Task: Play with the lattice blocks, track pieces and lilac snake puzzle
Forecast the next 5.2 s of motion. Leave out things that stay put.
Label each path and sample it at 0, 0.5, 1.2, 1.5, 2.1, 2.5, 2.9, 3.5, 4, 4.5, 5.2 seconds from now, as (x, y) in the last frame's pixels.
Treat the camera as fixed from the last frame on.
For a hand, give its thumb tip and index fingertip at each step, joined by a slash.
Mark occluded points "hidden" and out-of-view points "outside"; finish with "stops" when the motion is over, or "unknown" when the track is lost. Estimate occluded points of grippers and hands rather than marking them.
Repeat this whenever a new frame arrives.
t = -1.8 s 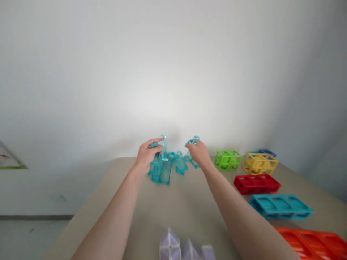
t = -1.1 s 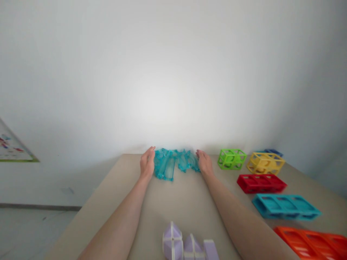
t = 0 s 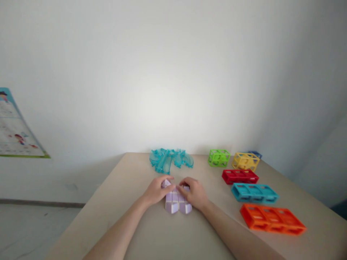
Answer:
lilac snake puzzle: (177, 199) (172, 186) (172, 183) (171, 184) (167, 182) (168, 182) (174, 172) (170, 169) (170, 169) (170, 174) (171, 175)
left hand: (173, 185)/(175, 181) (168, 175)/(162, 164) (175, 190)/(176, 173) (171, 185)/(174, 175) (160, 172)/(172, 174) (159, 167)/(176, 177) (175, 180)/(174, 176) (171, 177)/(171, 178) (171, 177)/(171, 179) (167, 172)/(168, 181) (167, 172)/(165, 183)
right hand: (178, 187)/(178, 188) (177, 181)/(177, 174) (178, 180)/(180, 190) (178, 187)/(182, 192) (178, 185)/(174, 180) (179, 185)/(176, 185) (178, 186)/(175, 179) (177, 189)/(175, 180) (180, 184)/(175, 181) (178, 188)/(177, 182) (173, 190)/(175, 186)

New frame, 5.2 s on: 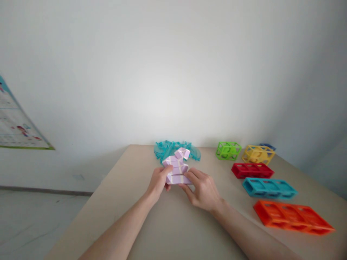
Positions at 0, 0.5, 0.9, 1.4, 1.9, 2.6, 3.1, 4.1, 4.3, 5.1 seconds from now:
lilac snake puzzle: (177, 168) (179, 163) (173, 157) (189, 166) (193, 168) (191, 170) (188, 177) (181, 173) (182, 178) (180, 181)
left hand: (174, 166)/(173, 177) (172, 165)/(174, 174) (166, 160)/(173, 167) (178, 168)/(182, 168) (183, 178)/(184, 165) (182, 186)/(178, 191) (187, 182)/(187, 188) (184, 174)/(184, 174) (181, 174)/(179, 174) (180, 173)/(176, 169)
right hand: (181, 184)/(184, 180) (181, 180)/(182, 176) (176, 185)/(174, 177) (183, 177)/(184, 175) (189, 170)/(190, 169) (189, 174)/(192, 173) (193, 168)/(193, 176) (186, 176)/(185, 180) (187, 175)/(183, 181) (183, 177)/(185, 190)

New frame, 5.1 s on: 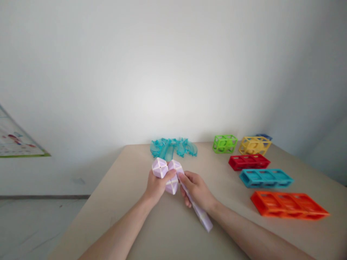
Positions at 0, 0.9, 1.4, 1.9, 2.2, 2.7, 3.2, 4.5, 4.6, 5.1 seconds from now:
lilac snake puzzle: (175, 178) (175, 180) (183, 188) (193, 183) (189, 196) (187, 194) (178, 193) (164, 189) (165, 192) (170, 202)
left hand: (176, 170)/(172, 166) (173, 179)/(176, 173) (176, 184)/(177, 172) (173, 177)/(172, 166) (173, 178)/(173, 177) (167, 170)/(172, 169) (173, 164)/(176, 170) (171, 164)/(175, 170) (174, 167)/(176, 172) (179, 183)/(186, 191)
right hand: (178, 174)/(181, 187) (180, 176)/(178, 184) (181, 175)/(181, 190) (184, 175)/(186, 188) (179, 177)/(175, 190) (176, 185)/(176, 195) (177, 177)/(178, 176) (191, 175)/(187, 156) (191, 172)/(186, 156) (191, 178)/(182, 177)

